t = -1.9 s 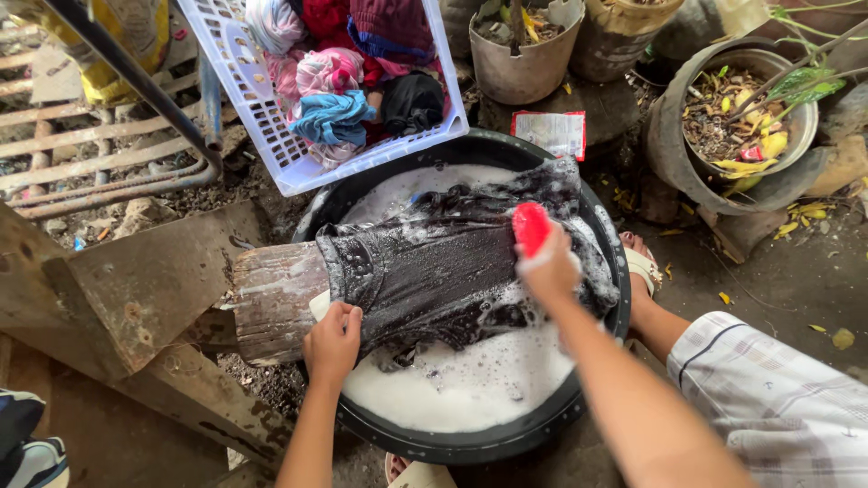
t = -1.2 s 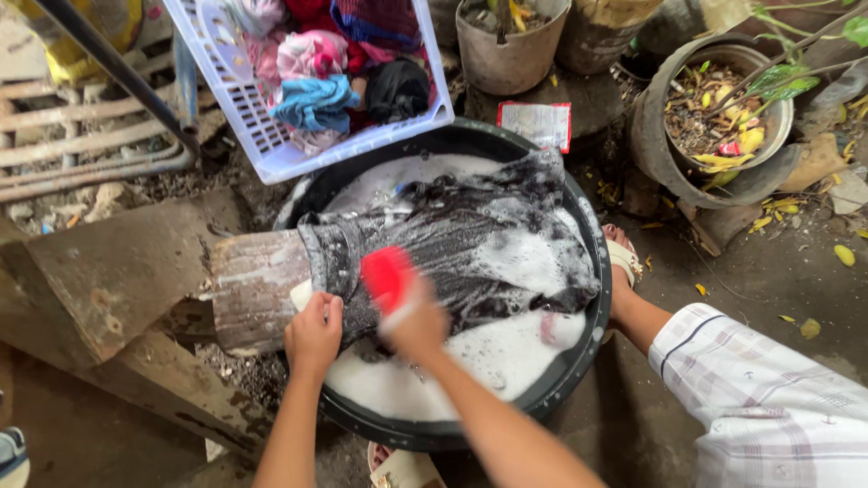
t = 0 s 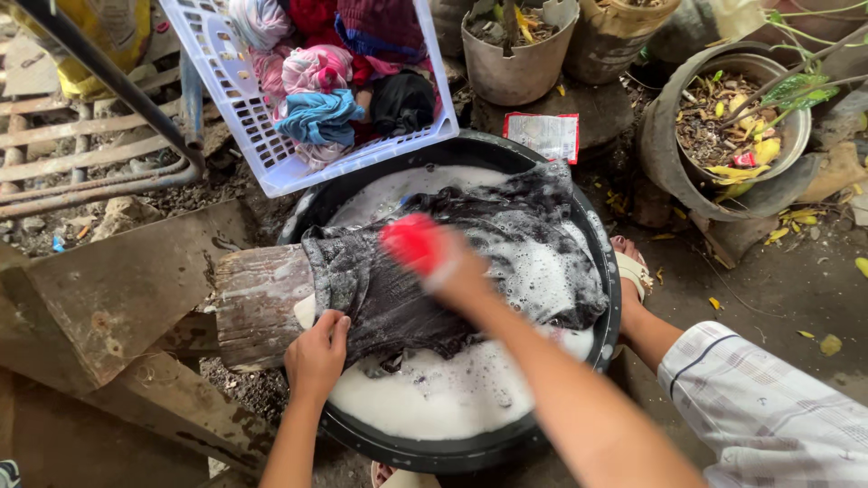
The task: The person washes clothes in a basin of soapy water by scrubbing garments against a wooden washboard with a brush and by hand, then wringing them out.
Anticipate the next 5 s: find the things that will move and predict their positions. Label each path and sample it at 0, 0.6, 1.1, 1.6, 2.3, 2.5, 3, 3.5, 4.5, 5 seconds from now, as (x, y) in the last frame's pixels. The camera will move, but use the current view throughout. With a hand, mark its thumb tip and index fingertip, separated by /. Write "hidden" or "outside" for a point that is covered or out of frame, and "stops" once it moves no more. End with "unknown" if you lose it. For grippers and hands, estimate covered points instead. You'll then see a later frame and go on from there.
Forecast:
red scrub brush: (414, 244) (496, 369) (377, 272) (467, 231) (554, 239) (581, 248) (602, 316) stops
plain black garment: (441, 278) (450, 273) (454, 266) (433, 281) (438, 273) (458, 271) (467, 265) (440, 307) (462, 340) (494, 289)
left hand: (345, 319)/(340, 321) (373, 306)/(366, 307) (343, 303)/(344, 314) (331, 306)/(339, 327) (408, 281)/(421, 291) (448, 223)/(450, 233) (443, 183)/(459, 186) (416, 300)/(437, 285) (508, 417)/(452, 339) (454, 257)/(433, 232)
right hand: (419, 259)/(443, 236) (500, 406)/(480, 371) (378, 312)/(388, 271) (449, 255)/(465, 246) (536, 253)/(574, 238) (556, 261)/(596, 253) (488, 296)/(489, 259) (418, 317)/(423, 321) (499, 278)/(497, 294) (511, 271)/(490, 208)

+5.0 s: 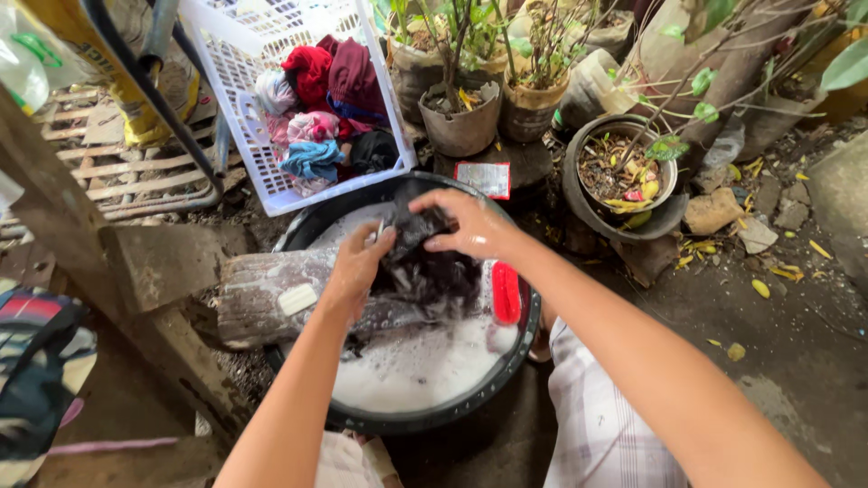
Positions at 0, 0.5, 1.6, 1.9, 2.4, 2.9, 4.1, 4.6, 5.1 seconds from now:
plain black garment: (423, 264) (433, 279) (443, 253) (436, 288) (434, 263) (435, 218) (415, 275) (387, 272) (378, 314)
left hand: (396, 240)/(388, 230) (439, 259)/(409, 235) (392, 255)/(396, 250) (418, 247)/(422, 228) (423, 257)/(375, 234) (356, 227)/(386, 220) (408, 232)/(414, 227) (345, 202)/(362, 199) (278, 274)/(274, 285)
right hand: (431, 248)/(417, 207) (409, 223)/(413, 220) (485, 164)/(460, 170) (437, 266)/(436, 244) (423, 193)/(404, 192) (537, 133)/(502, 143) (382, 173)/(384, 202) (373, 238)/(403, 210) (489, 297)/(471, 277)

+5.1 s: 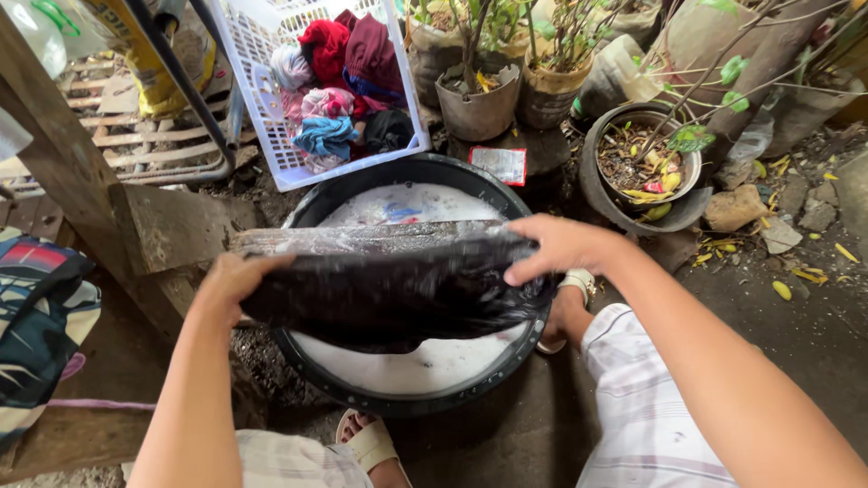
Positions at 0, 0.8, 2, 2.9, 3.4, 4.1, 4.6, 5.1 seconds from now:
plain black garment: (393, 291) (369, 363) (430, 261) (437, 240) (422, 247) (438, 256) (413, 315) (403, 300)
left hand: (293, 247)/(289, 259) (432, 374)/(420, 343) (385, 293)/(371, 285) (382, 206)/(408, 211) (355, 195)/(396, 192) (424, 197)/(447, 216) (446, 288)/(442, 289) (426, 246)/(416, 251)
right hand: (509, 277)/(490, 257) (461, 374)/(461, 362) (478, 191)/(463, 195) (489, 210)/(454, 210) (485, 195)/(426, 220) (426, 256)/(440, 241) (399, 369)/(390, 346) (401, 335)/(405, 310)

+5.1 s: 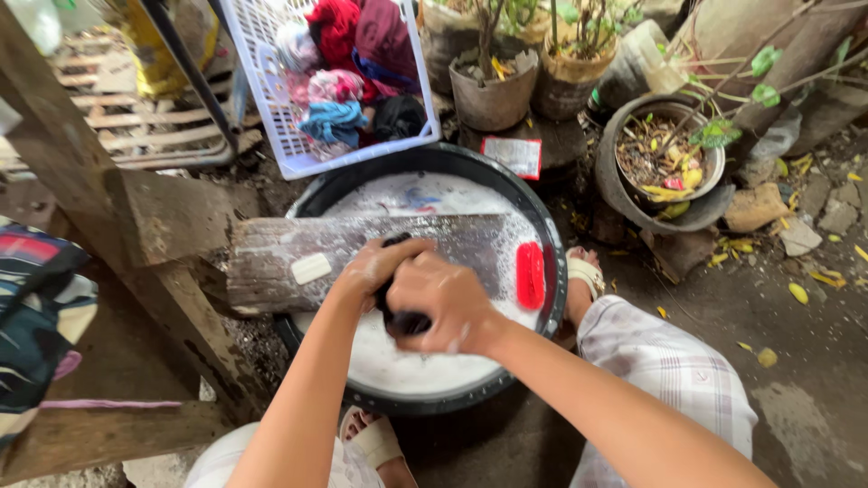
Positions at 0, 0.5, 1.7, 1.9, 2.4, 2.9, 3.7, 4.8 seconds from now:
plain black garment: (400, 298) (419, 256) (311, 87) stops
dark garment with white leaf print: hidden hidden hidden hidden (422, 327) (420, 235) (410, 341) (446, 334)
purple garment: hidden hidden hidden hidden (460, 344) (466, 276) (482, 329) (482, 329)
left hand: (425, 244)/(414, 248) (394, 214)/(404, 227) (371, 259)/(362, 243) (370, 269)/(362, 251) (373, 300)/(382, 250) (402, 288)/(407, 257) (432, 242)/(424, 245) (455, 359)/(437, 333)
right hand: (397, 339)/(402, 313) (432, 212)/(430, 218) (401, 363)/(399, 351) (423, 372)/(418, 358) (436, 320)/(431, 286) (444, 249)/(424, 201) (433, 158)/(435, 168) (441, 318)/(440, 316)

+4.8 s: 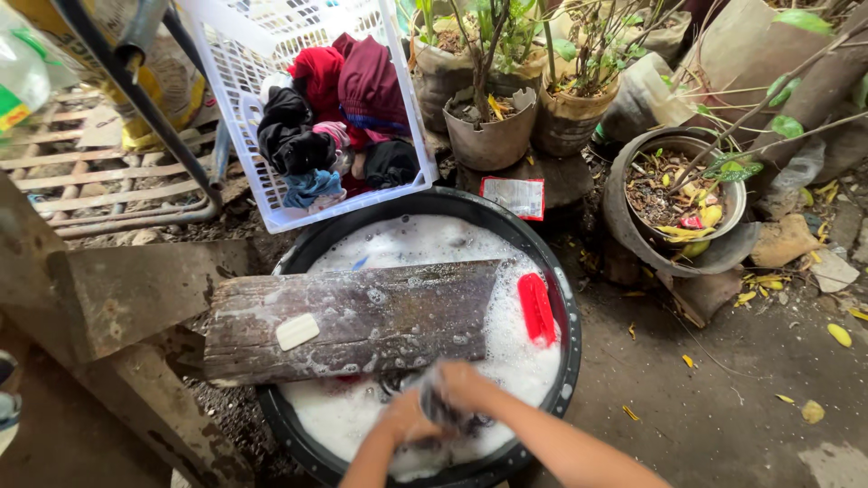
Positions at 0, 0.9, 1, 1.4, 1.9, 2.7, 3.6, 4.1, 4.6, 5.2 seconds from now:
dark garment with white leaf print: (441, 404) (394, 264) (399, 252) (422, 251) (454, 263) (436, 293) (388, 266) (384, 252) (413, 276) (420, 254)
left hand: (452, 434)/(432, 398) (379, 270)/(379, 273) (376, 267)/(383, 278) (367, 217)/(388, 214) (454, 240)/(458, 252) (428, 238)/(446, 249) (397, 228)/(415, 250) (392, 210)/(407, 232) (369, 195)/(404, 228) (328, 229)/(367, 246)
right hand: (436, 382)/(435, 378) (410, 192)/(395, 198) (417, 179)/(401, 186) (473, 268)/(462, 270) (471, 246)/(461, 248) (437, 215)/(433, 243) (441, 247)/(416, 263) (436, 280)/(420, 279) (469, 230)/(440, 238) (519, 188)/(527, 157)

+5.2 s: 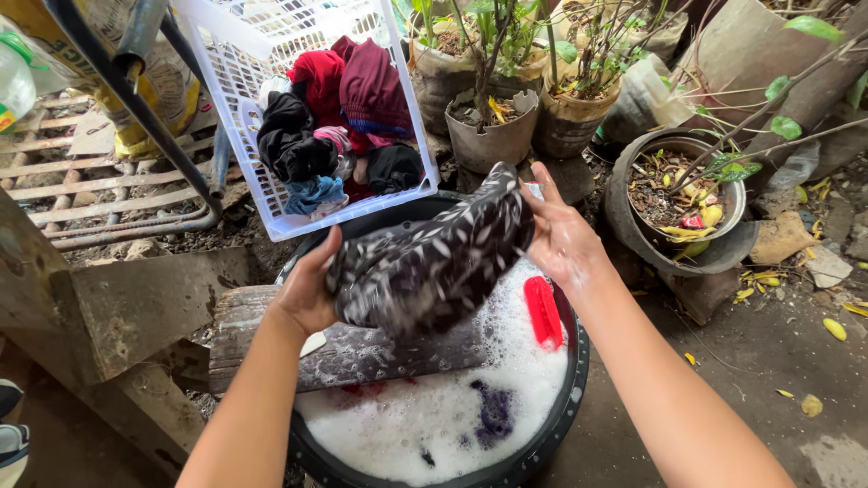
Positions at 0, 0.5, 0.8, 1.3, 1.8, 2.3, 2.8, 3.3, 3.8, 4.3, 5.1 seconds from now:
red scrub brush: (542, 312) (542, 312) (542, 312) (539, 299) (434, 409) (414, 342) (471, 254) (426, 278) (388, 302) (392, 334) (439, 266)
dark garment with white leaf print: (431, 264) (444, 254) (435, 243) (424, 307) (416, 303) (414, 289) (417, 307) (400, 305) (426, 299) (427, 306) (412, 310)
left hand: (337, 240)/(376, 255) (384, 264)/(387, 252) (361, 214)/(356, 204) (381, 341)/(350, 327) (381, 337)/(363, 339) (372, 325)/(365, 335) (365, 332)/(364, 342) stops
right hand: (528, 194)/(535, 163) (514, 182)/(519, 174) (531, 167)/(544, 156) (526, 317)/(550, 294) (451, 409)/(436, 382) (416, 358)/(419, 329) (468, 283)/(479, 266) (430, 302)/(448, 278) (399, 327)/(415, 290) (408, 351)/(414, 308) (433, 292)/(448, 266)

